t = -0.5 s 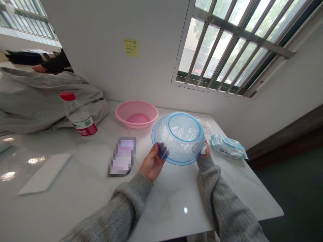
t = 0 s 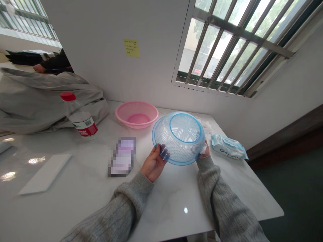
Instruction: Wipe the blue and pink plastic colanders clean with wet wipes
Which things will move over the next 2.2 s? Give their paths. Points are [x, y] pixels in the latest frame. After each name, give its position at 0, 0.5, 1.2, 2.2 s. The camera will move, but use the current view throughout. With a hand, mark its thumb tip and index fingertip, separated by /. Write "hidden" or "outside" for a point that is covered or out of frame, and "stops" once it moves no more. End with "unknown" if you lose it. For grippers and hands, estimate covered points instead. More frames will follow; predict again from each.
left hand: [160, 144]/[161, 145] [163, 146]/[162, 149] [167, 149]/[167, 152] [175, 156]/[177, 153]

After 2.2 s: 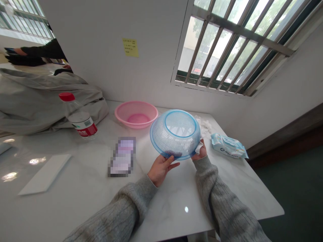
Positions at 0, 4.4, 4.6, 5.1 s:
blue plastic colander: [176, 134] [175, 126] [169, 127] [187, 124]
white wet wipe: [199, 148] [187, 152] [187, 149] [186, 152]
left hand: [175, 156]/[177, 152] [175, 158]/[180, 157] [166, 150]/[170, 149] [180, 160]/[173, 147]
right hand: [197, 135]/[193, 134] [183, 143]/[182, 140] [188, 143]/[186, 139] unknown

